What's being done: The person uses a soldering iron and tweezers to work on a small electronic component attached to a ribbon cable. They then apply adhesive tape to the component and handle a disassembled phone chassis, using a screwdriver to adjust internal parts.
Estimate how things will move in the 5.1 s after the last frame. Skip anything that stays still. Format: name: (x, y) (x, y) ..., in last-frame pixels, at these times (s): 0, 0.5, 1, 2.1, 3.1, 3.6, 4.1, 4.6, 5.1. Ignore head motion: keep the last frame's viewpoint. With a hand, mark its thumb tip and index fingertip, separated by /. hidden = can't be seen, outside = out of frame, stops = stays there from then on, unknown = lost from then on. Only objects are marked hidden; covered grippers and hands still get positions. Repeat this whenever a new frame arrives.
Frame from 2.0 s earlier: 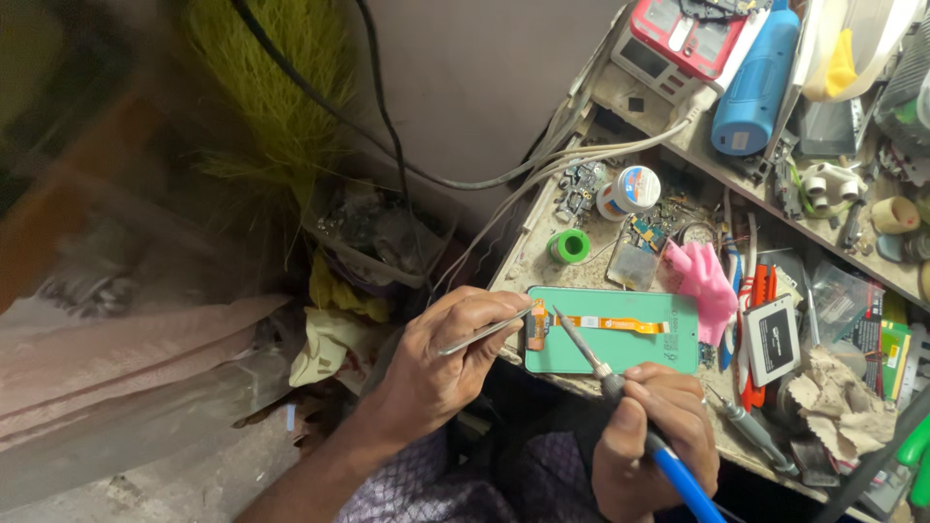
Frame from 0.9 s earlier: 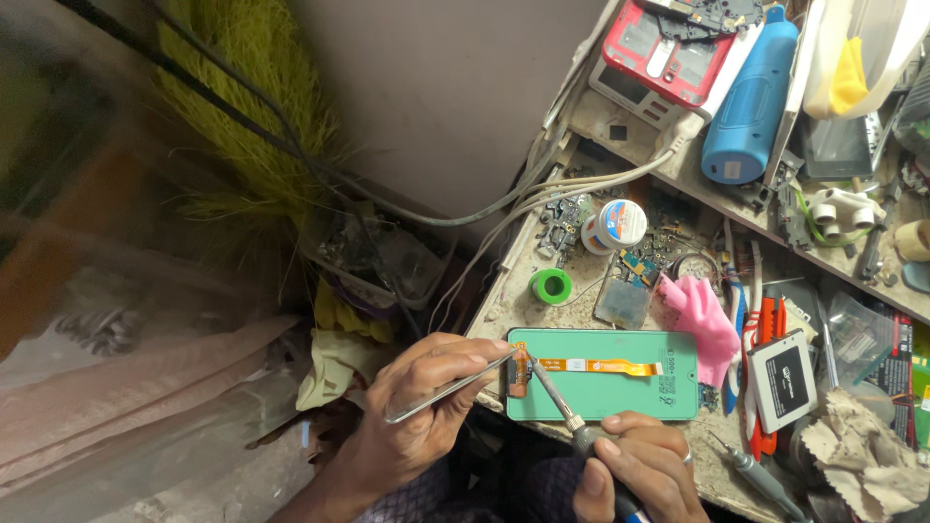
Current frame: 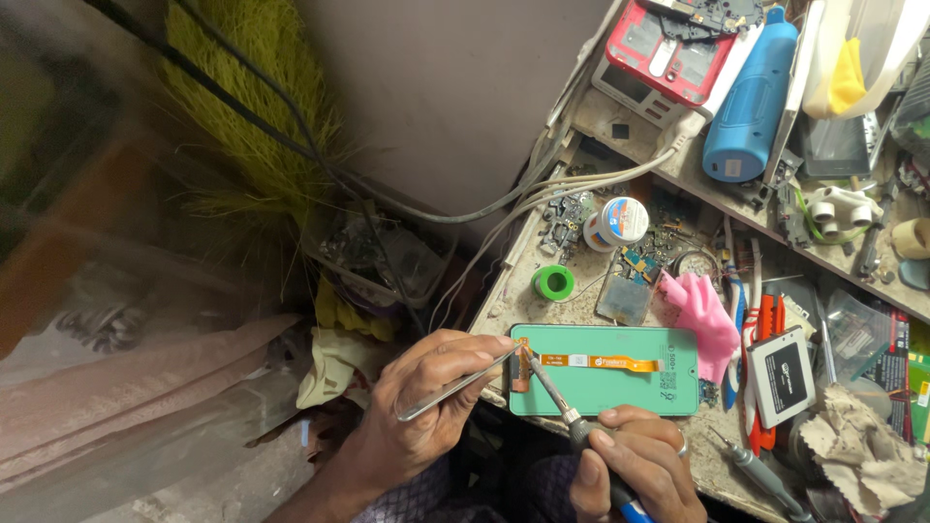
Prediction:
blue-handled soldering iron: (587, 439) (603, 442) outside (598, 429) (589, 430) (586, 428) (588, 427) (591, 430) (619, 442)
metal tweezers: (459, 385) (451, 377) (487, 362) (458, 376) (452, 378) (448, 380) (453, 378) (451, 376) (425, 366)
left hand: (501, 380)/(486, 356) (494, 373)/(482, 352) (497, 411)/(491, 377) (493, 374)/(479, 353) (489, 376)/(473, 355) (487, 375)/(470, 357) (491, 374)/(475, 352) (490, 374)/(477, 353) (470, 367)/(455, 347)
right hand: (584, 443)/(597, 437) (613, 453)/(626, 442) outside (593, 426)/(611, 408) (586, 430)/(601, 412) (581, 428)/(597, 408) (583, 426)/(599, 407) (588, 431)/(604, 410) (625, 452)/(629, 426)

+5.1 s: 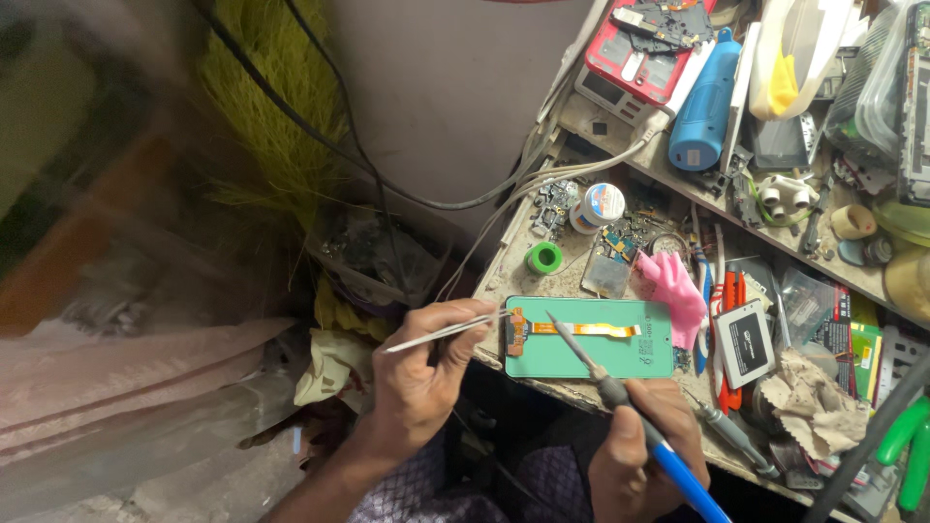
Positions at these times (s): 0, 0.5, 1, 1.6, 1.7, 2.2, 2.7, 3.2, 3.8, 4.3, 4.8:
blue-handled soldering iron: (622, 402) (696, 458) (705, 462) (718, 470) (716, 467) (712, 464) (713, 465) (713, 464) (710, 464) (713, 467) (749, 495)
metal tweezers: (442, 333) (512, 360) (515, 372) (483, 392) (504, 382) (519, 370) (516, 372) (520, 370) (520, 373) (520, 368) (528, 344)
left hand: (483, 334)/(469, 315) (477, 355)/(506, 314) (498, 367)/(515, 318) (482, 361)/(481, 326) (504, 367)/(509, 320) (516, 356)/(521, 318) (518, 357)/(515, 311) (512, 359)/(521, 322) (515, 355)/(523, 320) (501, 362)/(520, 319) (502, 358)/(502, 327)
right hand: (627, 409)/(631, 389) (710, 473)/(714, 457) (723, 478)/(728, 464) (742, 487)/(742, 471) (739, 483)/(740, 467) (740, 481)/(743, 464) (740, 479)/(742, 464) (734, 473)/(740, 461) (734, 477)/(736, 464) (734, 480)/(740, 466) outside/(768, 500)

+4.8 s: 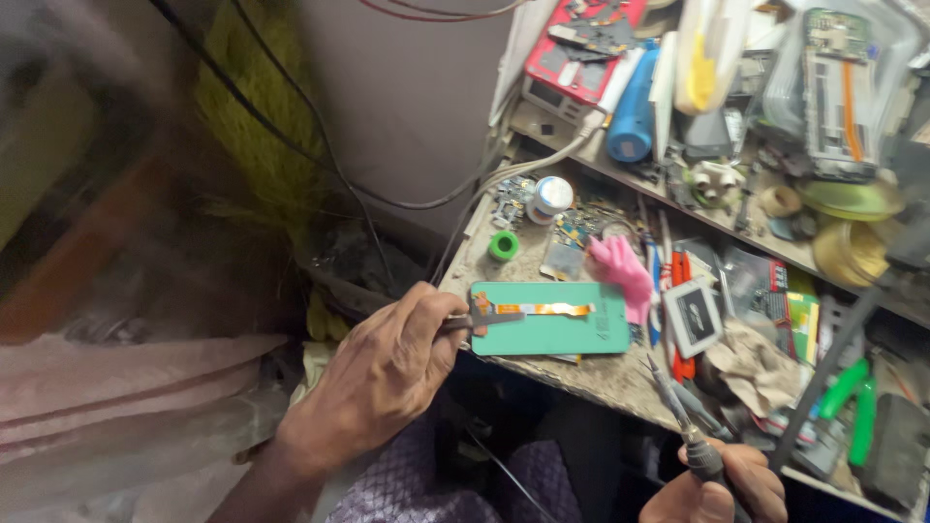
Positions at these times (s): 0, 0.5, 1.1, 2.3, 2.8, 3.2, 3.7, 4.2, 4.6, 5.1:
blue-handled soldering iron: (705, 461) outside (651, 507) hidden hidden hidden hidden hidden hidden hidden
metal tweezers: (482, 320) (585, 296) (699, 270) stops
roll of cream masking tape: hidden hidden hidden hidden hidden hidden outside outside outside (563, 522)
left hand: (461, 336)/(458, 306) (650, 251)/(652, 253) outside unknown
right hand: (726, 486)/(724, 465) outside (613, 496)/(642, 497) (507, 397)/(517, 353) unknown

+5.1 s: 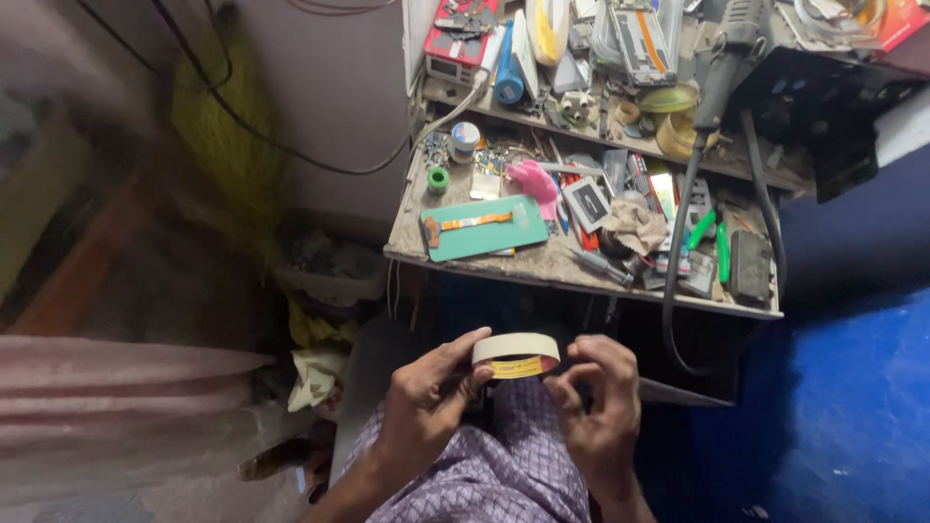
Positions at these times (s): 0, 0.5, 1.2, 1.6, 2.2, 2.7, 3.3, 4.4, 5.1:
left hand: (489, 369)/(487, 328) (489, 364)/(501, 338) (509, 377)/(508, 326) (512, 375)/(502, 338) (516, 371)/(503, 336) (525, 395)/(512, 343) (522, 393)/(496, 350) (523, 394)/(514, 347) (523, 398)/(519, 358)
right hand: (549, 375)/(574, 342) (538, 395)/(544, 351) (541, 361)/(534, 324) (546, 338)/(535, 305) (555, 318)/(527, 302) (546, 323)/(518, 311) (557, 311)/(528, 298) (547, 331)/(520, 320) (546, 337)/(524, 324)

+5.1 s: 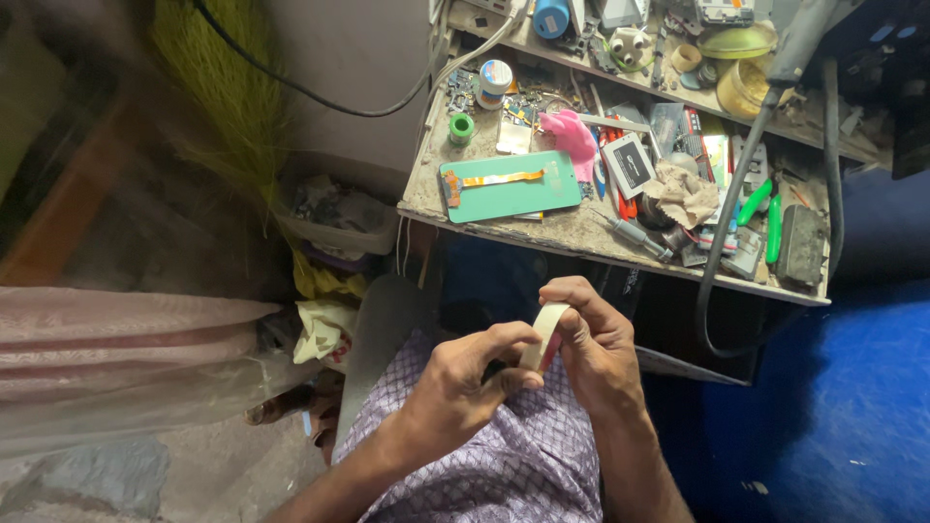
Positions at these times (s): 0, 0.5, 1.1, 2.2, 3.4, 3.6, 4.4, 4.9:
roll of cream masking tape: (542, 338) (536, 340) (537, 339) (533, 345) (532, 347) (533, 347) (529, 312) (534, 314)
left hand: (538, 381)/(537, 339) (534, 356)/(537, 347) (532, 354)/(539, 347) (527, 359)/(530, 346) (527, 360)/(528, 346) (529, 361)/(526, 352) (509, 333)/(504, 312) (502, 331)/(491, 324)
right hand: (568, 316)/(544, 299) (555, 313)/(536, 295) (557, 314)/(537, 296) (551, 318)/(532, 303) (553, 321)/(535, 305) (553, 320)/(535, 305) (537, 357)/(546, 325) (515, 363)/(526, 350)

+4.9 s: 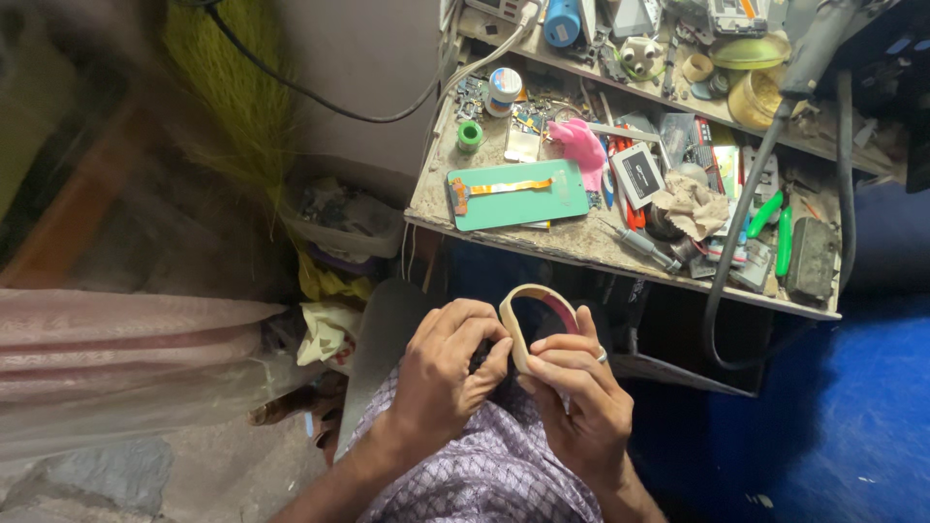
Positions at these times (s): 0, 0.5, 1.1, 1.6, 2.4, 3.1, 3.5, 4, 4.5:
roll of cream masking tape: (539, 328) (534, 343) (526, 364) (527, 358) (528, 325) (517, 335) (517, 336) (506, 310) (487, 303)
left hand: (506, 345)/(495, 338) (502, 367)/(506, 342) (509, 381)/(525, 367) (512, 364)/(512, 343) (500, 343)/(502, 326) (490, 339)/(479, 335) (489, 358)/(488, 337) (498, 351)/(496, 336) (503, 348)/(500, 328)
right hand: (519, 377)/(530, 365) (562, 363)/(555, 333) (561, 341)/(535, 320) (564, 335)/(540, 315) (520, 373)/(533, 354) (535, 372)/(535, 343) (546, 367)/(542, 340) (550, 336)/(549, 307) (508, 340)/(514, 325)

